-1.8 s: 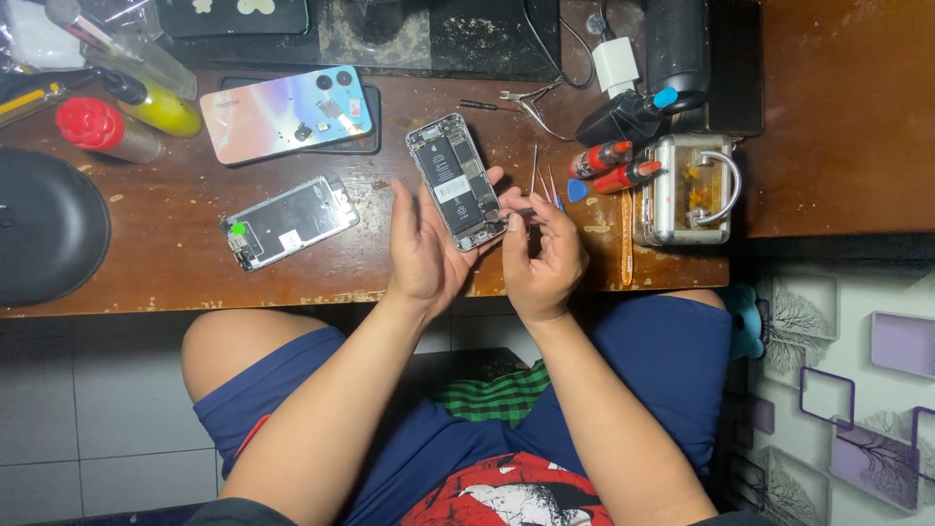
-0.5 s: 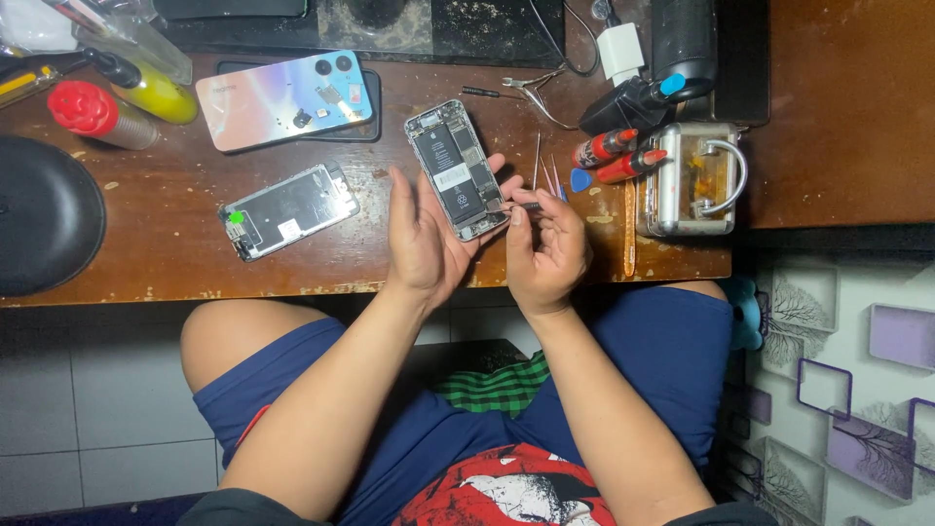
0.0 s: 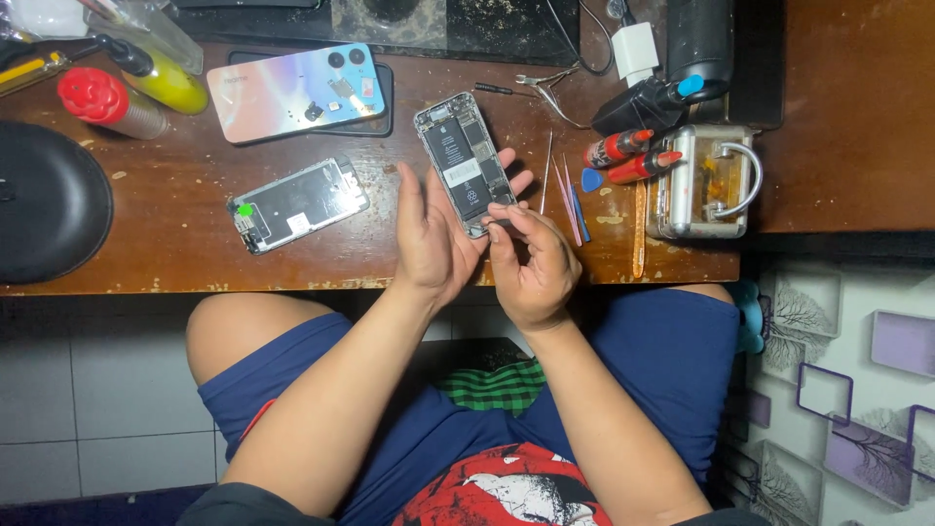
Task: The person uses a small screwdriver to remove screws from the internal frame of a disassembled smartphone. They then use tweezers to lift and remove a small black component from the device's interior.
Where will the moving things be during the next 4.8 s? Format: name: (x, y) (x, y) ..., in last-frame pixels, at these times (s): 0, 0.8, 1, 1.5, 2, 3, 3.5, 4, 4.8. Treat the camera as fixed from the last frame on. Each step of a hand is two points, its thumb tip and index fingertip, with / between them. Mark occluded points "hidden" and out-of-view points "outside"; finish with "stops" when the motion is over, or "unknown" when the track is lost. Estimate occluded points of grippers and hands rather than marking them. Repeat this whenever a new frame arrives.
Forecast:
small black-handled screwdriver: (501, 221) (489, 222) hidden hidden hidden hidden hidden hidden (553, 172)
left hand: (394, 169)/(462, 137) (393, 165)/(461, 135) (398, 168)/(459, 139) (395, 168)/(458, 141) (393, 166)/(458, 142) (397, 168)/(468, 135) (396, 170)/(469, 137) (394, 169)/(469, 137) (454, 169)/(479, 154)
right hand: (497, 224)/(514, 204) (479, 224)/(489, 207) (472, 223)/(478, 211) (471, 226)/(483, 213) (472, 222)/(471, 209) (495, 220)/(502, 200) (510, 217)/(512, 193) (503, 217)/(515, 191) (558, 174)/(587, 145)

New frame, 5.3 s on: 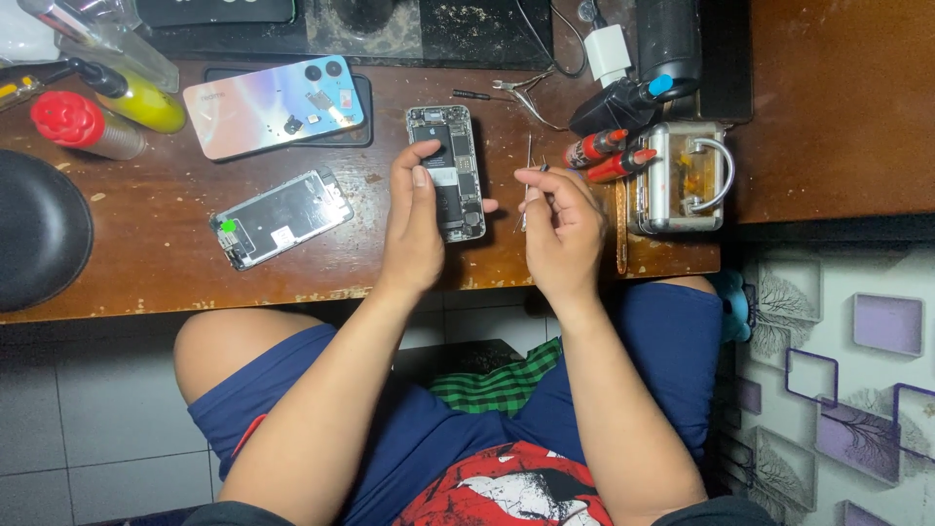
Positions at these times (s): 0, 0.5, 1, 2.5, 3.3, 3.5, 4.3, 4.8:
opened silver smartphone with exposed battery: (446, 172) (453, 166) (439, 173) (520, 160) (515, 167) (513, 159) (507, 159) (505, 160)
small black-handled screwdriver: (529, 202) (481, 239) hidden hidden (557, 212) (555, 208) (546, 193) (541, 191)
small gray rectangular phone component: hidden hidden hidden (469, 228) (475, 230) (467, 226) (243, 120) (244, 115)
left hand: (412, 173)/(433, 147) (423, 176)/(402, 134) (415, 143)/(458, 117) (344, 165)/(381, 70) (457, 245)/(452, 239) (451, 242)/(441, 239) (227, 139)/(228, 141) (389, 221)/(388, 214)
right hand: (539, 192)/(521, 176) (496, 196)/(483, 195) (443, 219)/(454, 200) (555, 195)/(554, 181) (542, 209)/(551, 184) (533, 208)/(544, 183) (503, 219)/(527, 185) (503, 218)/(523, 185)

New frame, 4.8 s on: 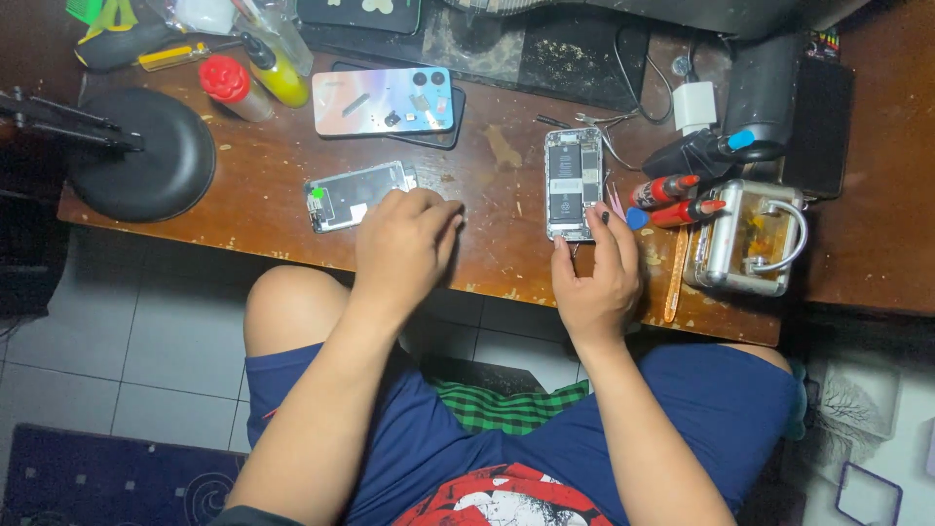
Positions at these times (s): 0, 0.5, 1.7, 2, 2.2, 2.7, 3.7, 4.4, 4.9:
small black-handled screwdriver: (602, 219) (604, 217) (600, 220) (601, 219) (600, 218) (601, 219) (600, 222) (605, 228) (605, 241)
left hand: (455, 216)/(456, 210) (479, 229)/(481, 211) (356, 102)/(356, 101) (359, 104)/(358, 99) (360, 106)/(356, 98) (357, 106)/(356, 91) unknown
right hand: (560, 238)/(587, 210) (562, 235)/(588, 209) (553, 236)/(586, 211) (553, 236)/(586, 211) (554, 236)/(586, 212) (553, 236)/(585, 213) (555, 237)/(583, 212) (576, 234)/(589, 220) (615, 228)/(627, 210)

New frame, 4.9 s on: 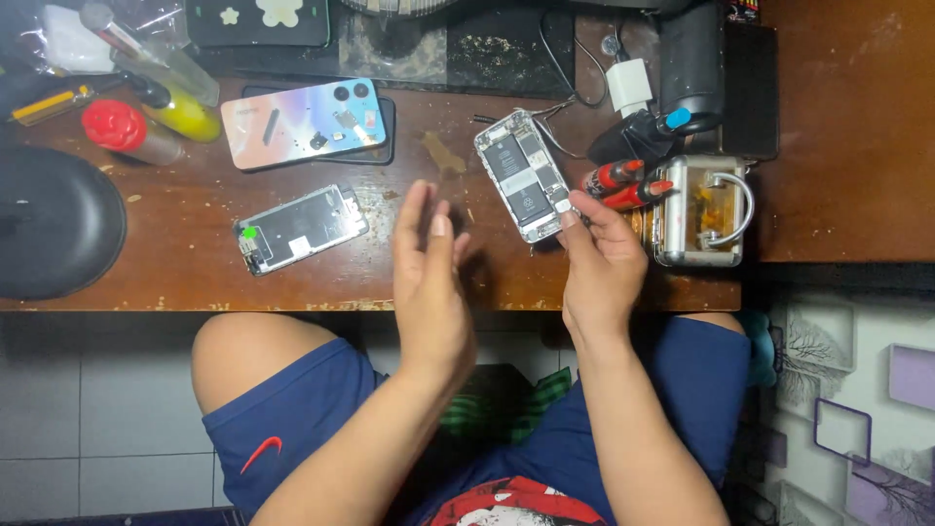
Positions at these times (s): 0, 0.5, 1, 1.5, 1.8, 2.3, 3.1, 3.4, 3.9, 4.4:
opened silver smartphone with exposed battery: (524, 175) (476, 198) stops
small black-handled screwdriver: (554, 235) (555, 251) (570, 247) (548, 250) (545, 252) (530, 254) stops
left hand: (449, 225)/(431, 187) (425, 176)/(487, 160) (436, 180)/(491, 170) stops
right hand: (563, 219)/(572, 199) (553, 230)/(547, 209) (563, 246)/(593, 225) (536, 251)/(570, 244) (532, 252)/(563, 247) (516, 256)/(532, 255) (532, 255)/(545, 255) (534, 257)/(550, 255) (536, 254)/(544, 243) (533, 255)/(545, 239)

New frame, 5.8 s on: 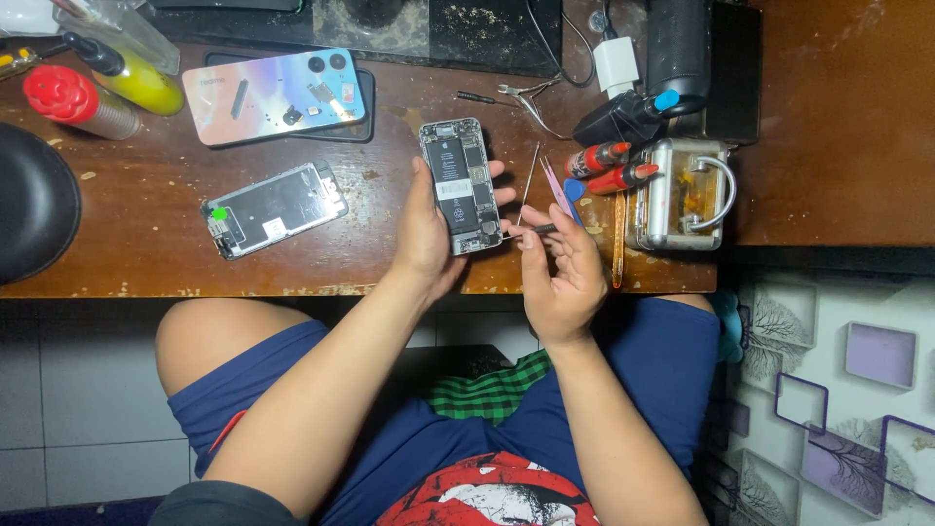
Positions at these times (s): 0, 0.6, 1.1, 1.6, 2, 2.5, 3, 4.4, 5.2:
small black-handled screwdriver: (535, 231) (535, 231) (533, 234) (530, 233) (533, 234) (538, 233) (534, 239) (529, 249) (526, 249)
right hand: (531, 236)/(554, 205) (530, 237)/(551, 209) (525, 239)/(542, 215) (530, 236)/(531, 221) (534, 235)/(536, 216) (537, 237)/(558, 204) (525, 245)/(551, 225) (520, 250)/(546, 241) (513, 251)/(535, 243)

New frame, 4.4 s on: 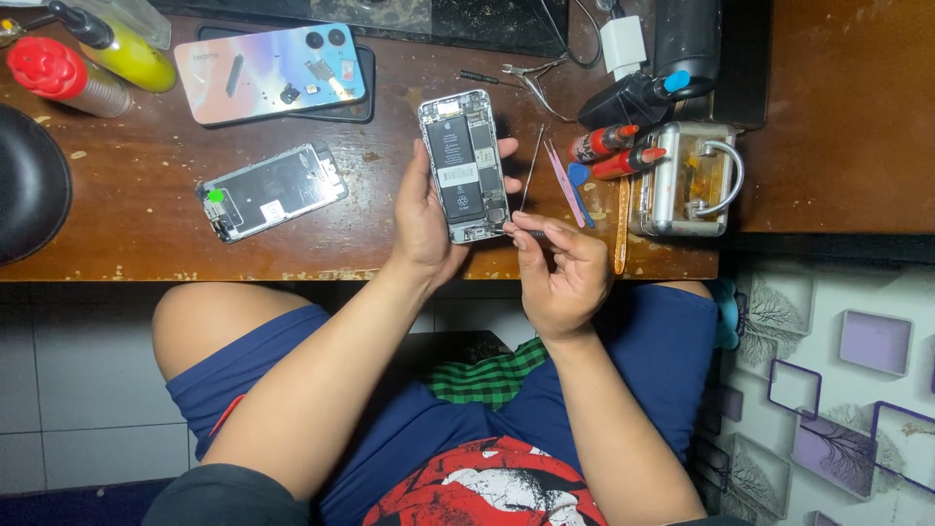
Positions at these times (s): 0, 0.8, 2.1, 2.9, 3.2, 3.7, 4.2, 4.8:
opened silver smartphone with exposed battery: (465, 165) (464, 166) (410, 143) (425, 142) (433, 138) (434, 136) (434, 135) (411, 125)
small black-handled screwdriver: (532, 234) (529, 234) (489, 202) stops
pink tweezers: (565, 183) (565, 183) (556, 178) (520, 212) (513, 215) (509, 214) (506, 214) (546, 216)
left hand: (416, 141)/(488, 130) (416, 141)/(486, 129) (349, 126)/(409, 94) (473, 182)/(433, 116) (480, 189)/(441, 119) (479, 187)/(447, 119) (479, 187)/(446, 119) (459, 165)/(425, 107)
right hand: (523, 235)/(550, 226) (516, 235)/(538, 228) (548, 187)/(561, 175) (530, 210)/(522, 198) (527, 214)/(524, 207) (529, 216)/(522, 214) (529, 217)/(520, 216) (551, 215)/(551, 205)

